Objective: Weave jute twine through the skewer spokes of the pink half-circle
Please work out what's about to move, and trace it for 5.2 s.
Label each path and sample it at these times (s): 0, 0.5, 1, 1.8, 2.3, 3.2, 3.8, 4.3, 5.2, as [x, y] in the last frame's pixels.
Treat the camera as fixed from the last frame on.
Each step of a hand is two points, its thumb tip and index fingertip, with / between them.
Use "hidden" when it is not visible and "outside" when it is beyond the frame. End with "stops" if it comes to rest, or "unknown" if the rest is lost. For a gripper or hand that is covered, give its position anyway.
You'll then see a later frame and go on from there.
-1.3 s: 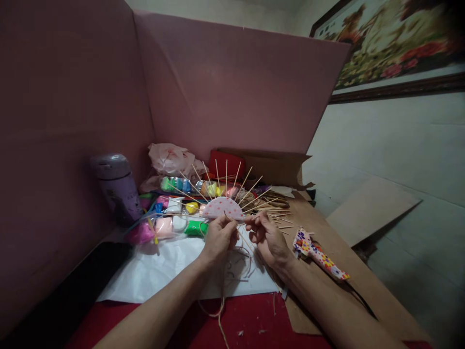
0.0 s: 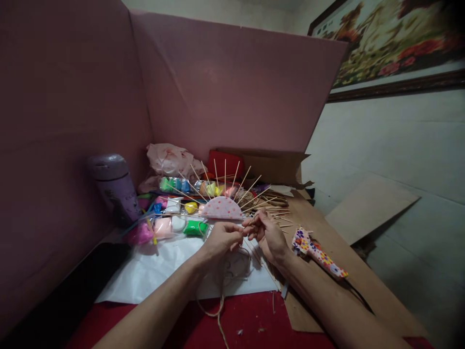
left hand: [247, 235]/[245, 241] [251, 229]/[247, 237] [241, 225]/[242, 234] [241, 234]/[245, 234] [245, 236]/[246, 237] [247, 230]/[244, 231] [241, 224]/[237, 230] [240, 227]/[236, 224] [243, 240]/[248, 238]
right hand: [263, 207]/[256, 220] [264, 205]/[259, 219] [262, 209]/[260, 220] [264, 206]/[260, 220] [265, 207]/[260, 219] [267, 205]/[262, 218] [266, 207]/[263, 221] [265, 206]/[262, 220] [272, 202]/[266, 216]

